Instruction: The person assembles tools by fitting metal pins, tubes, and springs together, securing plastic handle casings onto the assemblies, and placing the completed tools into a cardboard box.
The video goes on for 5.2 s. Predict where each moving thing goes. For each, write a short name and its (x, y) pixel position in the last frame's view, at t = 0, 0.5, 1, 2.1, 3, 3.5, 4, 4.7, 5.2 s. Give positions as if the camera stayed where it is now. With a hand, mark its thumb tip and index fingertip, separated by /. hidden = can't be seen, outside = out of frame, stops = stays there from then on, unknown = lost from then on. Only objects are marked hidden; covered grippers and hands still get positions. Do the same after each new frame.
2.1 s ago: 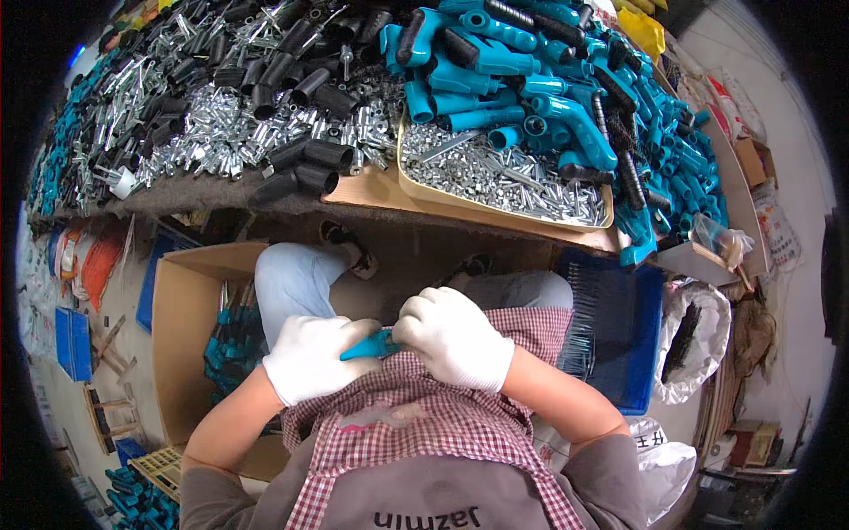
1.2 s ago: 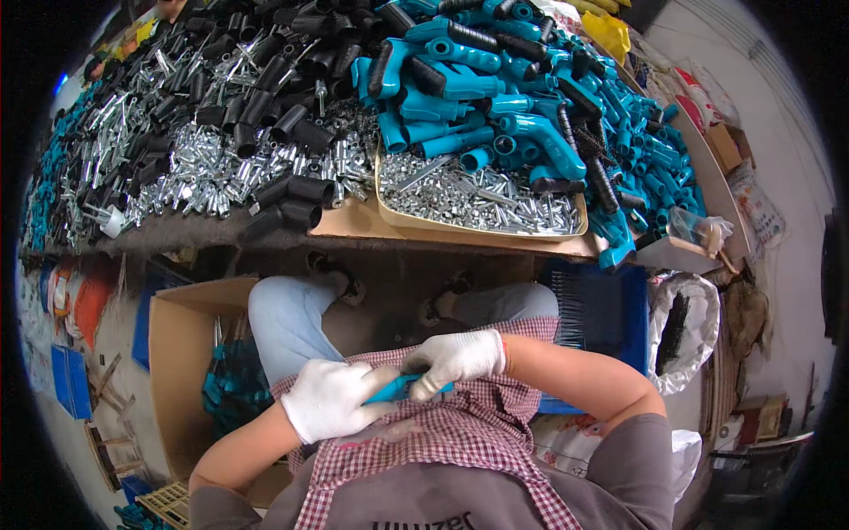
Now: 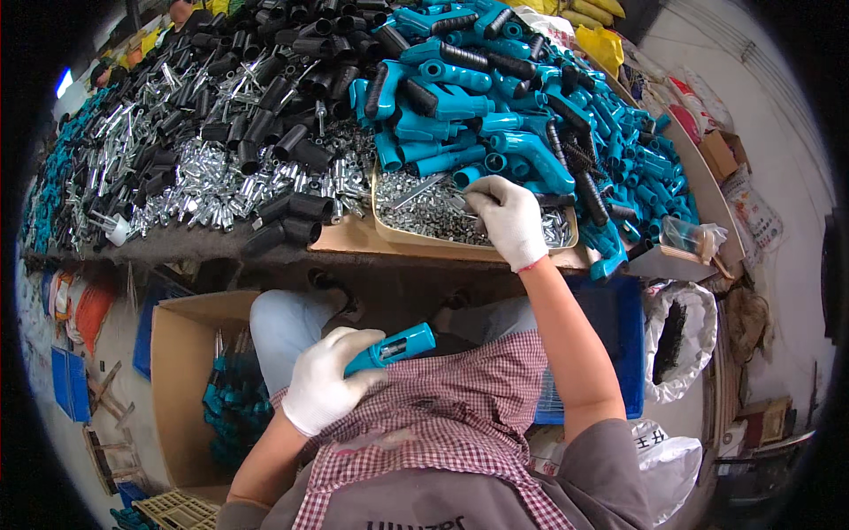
teal tool handle assembly: (391, 350) (378, 345) (379, 358) (363, 316) (308, 319) (253, 319) (265, 311) (336, 345) (367, 346)
black plastic grip sleeve: (263, 240) (263, 240) (263, 240) (263, 240) (263, 240) (263, 230) (264, 219) (372, 300) (429, 276)
small metal pin: (466, 195) (389, 316) (395, 353) hidden hidden hidden hidden hidden hidden
left hand: (382, 376)/(379, 337) (378, 366)/(380, 306) (384, 377)/(378, 324) (349, 349)/(358, 318) (309, 351)/(317, 320) (248, 337)/(257, 314) (255, 330)/(262, 304) (319, 384)/(321, 350) (357, 379)/(360, 350)
right hand: (468, 198)/(466, 197) (393, 330)/(394, 320) (409, 365)/(392, 336) (441, 250)/(437, 241) (300, 333)/(306, 310) (265, 249)/(259, 232) (263, 227)/(264, 203) (391, 294)/(381, 265) (453, 284)/(428, 249)

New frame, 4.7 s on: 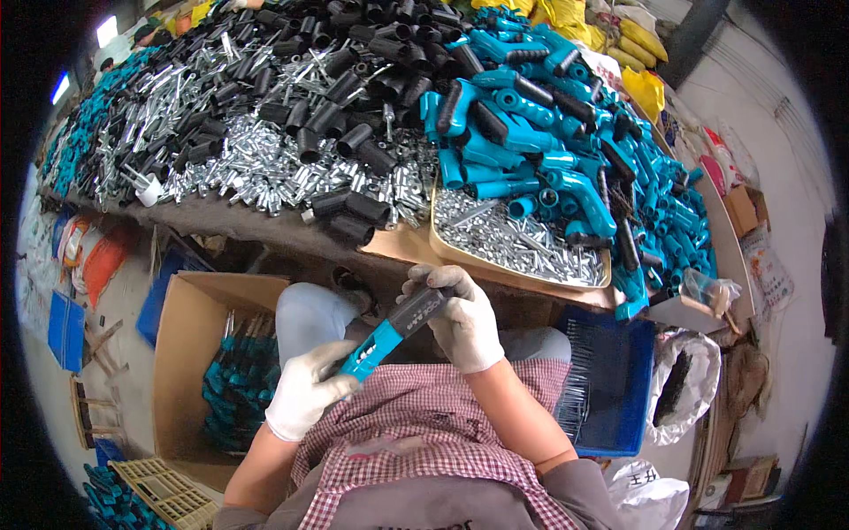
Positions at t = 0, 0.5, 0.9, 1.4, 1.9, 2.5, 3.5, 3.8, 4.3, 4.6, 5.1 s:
teal tool handle assembly: (375, 348) (403, 353) (455, 358) (451, 372) (443, 357) (436, 361) (434, 355) (432, 354) (433, 351) (415, 314) (412, 308)
black plastic grip sleeve: (417, 310) (478, 296) (487, 315) (458, 367) (450, 352) (445, 353) (443, 347) (443, 347) (443, 344) (421, 301) (416, 292)
black coil spring: hidden hidden hidden hidden hidden hidden (563, 224) (559, 235) (554, 251) (524, 277) (444, 343)
left hand: (350, 384)/(355, 351) (391, 385)/(394, 357) (442, 373)/(441, 356) (461, 398)/(468, 347) (462, 384)/(453, 334) (453, 385)/(448, 336) (448, 379)/(443, 328) (452, 378)/(443, 330) (451, 378)/(443, 327) (436, 341)/(417, 287) (428, 332)/(419, 298)
right hand: (438, 308)/(434, 278) (504, 307)/(479, 270) (496, 322)/(505, 279) (574, 256)/(573, 240) (637, 195)/(642, 188) (532, 230)/(531, 220) (556, 232)/(562, 221) (546, 247)/(546, 235) (554, 254)/(551, 239) (530, 290)/(519, 273) (455, 359)/(442, 359)

